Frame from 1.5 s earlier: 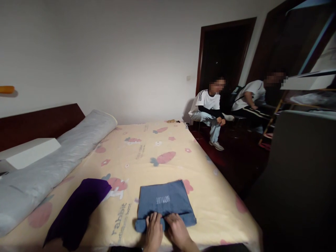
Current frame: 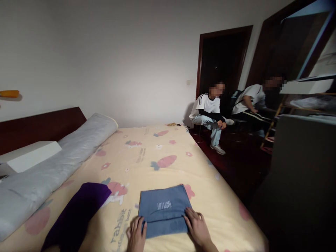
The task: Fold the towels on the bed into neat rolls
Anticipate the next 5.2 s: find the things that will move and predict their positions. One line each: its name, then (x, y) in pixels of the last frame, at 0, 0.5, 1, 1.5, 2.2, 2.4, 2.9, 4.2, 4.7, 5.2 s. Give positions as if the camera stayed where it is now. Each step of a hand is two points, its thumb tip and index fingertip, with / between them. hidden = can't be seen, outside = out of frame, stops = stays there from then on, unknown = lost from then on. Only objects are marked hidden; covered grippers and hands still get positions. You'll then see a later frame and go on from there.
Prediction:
left hand: (145, 223)/(146, 217) (150, 219)/(151, 209) (158, 215)/(161, 206) (162, 209)/(162, 199) (158, 209)/(157, 198) (158, 210)/(157, 200) (159, 208)/(158, 200) (149, 240)/(154, 220) (151, 239)/(154, 225) (145, 231)/(150, 223)
right hand: (184, 216)/(181, 211) (179, 211)/(179, 205) (172, 212)/(170, 207) (171, 212)/(165, 202) (169, 206)/(168, 197) (175, 203)/(175, 193) (175, 203)/(175, 193) (189, 233)/(183, 218) (188, 232)/(180, 220) (185, 223)/(182, 221)

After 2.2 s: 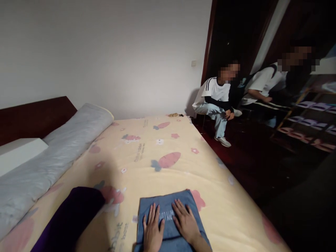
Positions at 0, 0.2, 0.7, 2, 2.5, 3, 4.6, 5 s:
blue towel: (168, 223) (169, 218) (169, 214) (169, 224) (170, 222) (170, 231) (169, 228) (170, 225)
left hand: (161, 220)/(159, 207) (160, 220)/(159, 207) (161, 218)/(160, 207) outside/(156, 236) outside/(156, 240) outside/(152, 239) (136, 237)/(141, 226) outside/(160, 240)
right hand: (174, 218)/(172, 205) (180, 213)/(181, 199) (180, 212)/(180, 199) outside/(192, 234) (197, 251)/(187, 236) (195, 243)/(190, 238) (196, 225)/(192, 215) (194, 248)/(183, 234)

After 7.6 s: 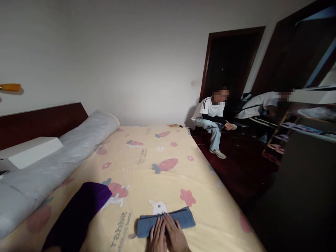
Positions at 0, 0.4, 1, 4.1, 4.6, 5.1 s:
blue towel: (166, 222) (165, 221) (165, 222) (179, 228) (180, 227) (184, 223)
left hand: (162, 236)/(166, 222) (152, 232)/(155, 212) (153, 237)/(154, 211) unknown
right hand: (167, 237)/(160, 219) (172, 230)/(167, 209) (175, 230)/(170, 208) (173, 217)/(175, 209) (173, 220)/(177, 210) (181, 215)/(184, 206)

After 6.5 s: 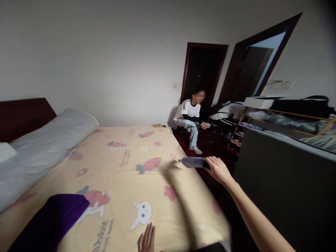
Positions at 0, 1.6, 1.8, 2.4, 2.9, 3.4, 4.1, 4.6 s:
blue towel: (195, 162) hidden (202, 193) stops
purple towel: (52, 220) (27, 238) (73, 221) (155, 215) (157, 213) (156, 213) (166, 219) (165, 219)

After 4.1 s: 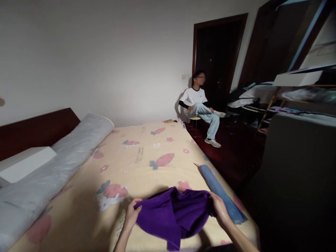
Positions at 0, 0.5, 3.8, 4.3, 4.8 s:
purple towel: (173, 213) (172, 214) (153, 204) (155, 195) (157, 190)
left hand: (142, 204)/(142, 201) (127, 199)/(126, 204) (102, 182)/(104, 183) unknown
right hand: (210, 196)/(210, 199) (222, 189)/(219, 189) (204, 162)/(204, 162) unknown

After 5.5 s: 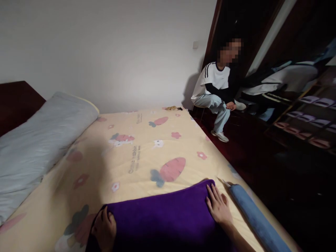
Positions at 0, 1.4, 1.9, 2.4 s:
purple towel: (163, 223) hidden (164, 250) outside

